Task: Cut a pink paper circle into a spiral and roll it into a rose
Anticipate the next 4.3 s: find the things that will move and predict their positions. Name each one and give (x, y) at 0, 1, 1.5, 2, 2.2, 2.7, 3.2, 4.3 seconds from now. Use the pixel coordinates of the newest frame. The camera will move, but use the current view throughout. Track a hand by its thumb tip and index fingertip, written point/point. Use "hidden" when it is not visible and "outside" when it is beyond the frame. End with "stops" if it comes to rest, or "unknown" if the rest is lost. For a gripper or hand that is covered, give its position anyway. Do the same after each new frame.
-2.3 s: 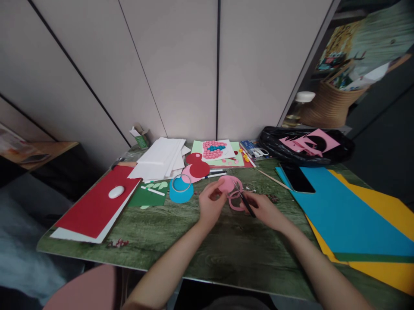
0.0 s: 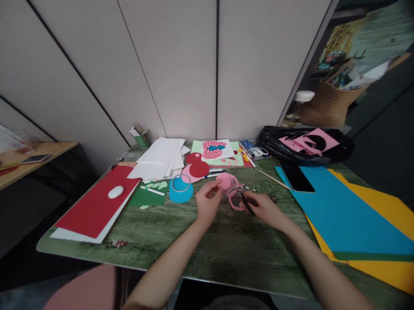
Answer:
left hand: (221, 189)/(221, 181) (226, 192)/(226, 183) (222, 189)/(222, 181) (222, 188)/(217, 176) (222, 187)/(214, 175) (224, 188)/(221, 178) (220, 186)/(218, 178) (225, 189)/(222, 179)

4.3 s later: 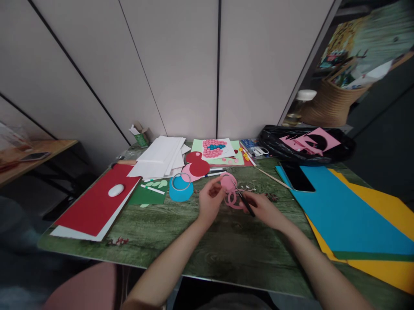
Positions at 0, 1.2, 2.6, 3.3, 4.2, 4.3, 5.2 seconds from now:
right hand: (239, 202)/(238, 206) (242, 203)/(242, 208) (241, 205)/(242, 210) (239, 205)/(240, 210) (243, 206)/(245, 212) stops

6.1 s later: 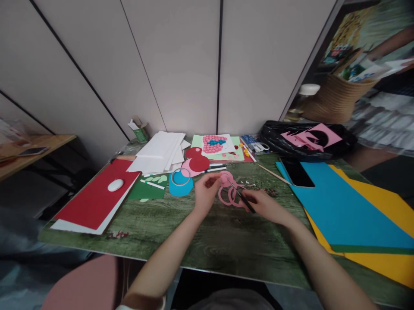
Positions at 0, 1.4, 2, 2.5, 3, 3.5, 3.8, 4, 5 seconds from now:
pink paper spiral: (228, 185) (235, 195) (239, 195) (240, 195) (243, 195) (240, 196) stops
black-handled scissors: (245, 200) hidden (280, 186) stops
left hand: (223, 180)/(222, 176) (223, 182)/(223, 179) (225, 183)/(226, 180) (234, 190)/(233, 187) (231, 187)/(232, 181) (234, 192)/(236, 189) (228, 185)/(235, 189) (231, 188)/(235, 188) (236, 197)/(236, 190)
right hand: (240, 202)/(246, 208) (257, 184)/(254, 185) (243, 189)/(245, 196) (244, 189)/(242, 195) (244, 192)/(245, 195) (247, 192)/(245, 193) (243, 196)/(236, 193) (243, 196)/(237, 194) (245, 188)/(241, 191)

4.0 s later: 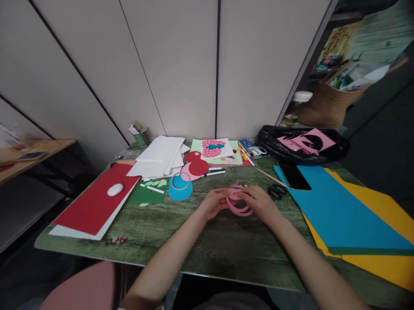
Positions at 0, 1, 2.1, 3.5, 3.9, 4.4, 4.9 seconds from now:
pink paper spiral: (237, 200) (237, 200) (238, 202) (249, 187) (240, 193) (239, 196) (235, 198)
left hand: (230, 191)/(234, 191) (235, 200)/(235, 193) (229, 189)/(237, 198) (230, 190)/(246, 217) (227, 186)/(233, 181) (237, 199)/(237, 193) (233, 198)/(232, 186)
right hand: (242, 199)/(236, 197) (244, 192)/(240, 194) (244, 198)/(237, 197) (255, 185)/(252, 180) (247, 191)/(244, 186) (244, 191)/(243, 185) (244, 190)/(239, 182)

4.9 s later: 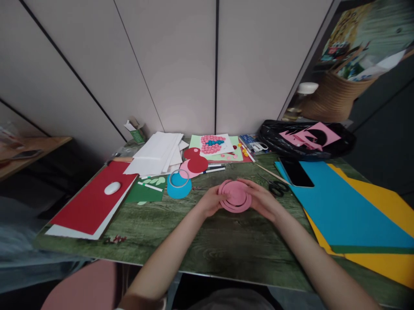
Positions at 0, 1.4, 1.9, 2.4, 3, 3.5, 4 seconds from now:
pink paper spiral: (235, 195) (235, 204) stops
thin roll of white tape: (179, 178) (179, 179) (202, 169) (229, 178) (232, 187) (232, 187) (224, 187)
left hand: (233, 196)/(232, 184) (184, 182)/(185, 179) (204, 177)/(207, 171) (228, 196)/(233, 190) (241, 209)/(237, 206) (239, 208)/(237, 207) (236, 205)/(230, 208)

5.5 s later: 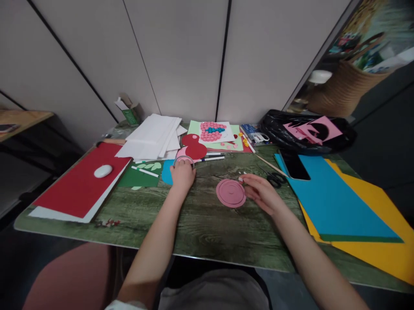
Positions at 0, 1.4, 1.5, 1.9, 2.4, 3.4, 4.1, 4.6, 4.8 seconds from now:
small piece of tape: (241, 178) (236, 188) (233, 181) (232, 177) (228, 179) (238, 186) (247, 175) (236, 183) (238, 184)
left hand: (195, 167)/(191, 163) (234, 188)/(235, 188) (232, 185)/(233, 184) (231, 181)/(232, 183) (227, 180)/(225, 181) (232, 191)/(239, 191) (224, 189)/(227, 188) (223, 203)/(230, 194) (223, 205)/(230, 194)
right hand: (244, 179)/(240, 179) (243, 196)/(233, 185) (243, 194)/(233, 181) (243, 193)/(233, 176) (242, 194)/(231, 179) (241, 186)/(241, 188) (252, 181)/(249, 179) (248, 193)/(239, 187) (251, 193)/(242, 188)

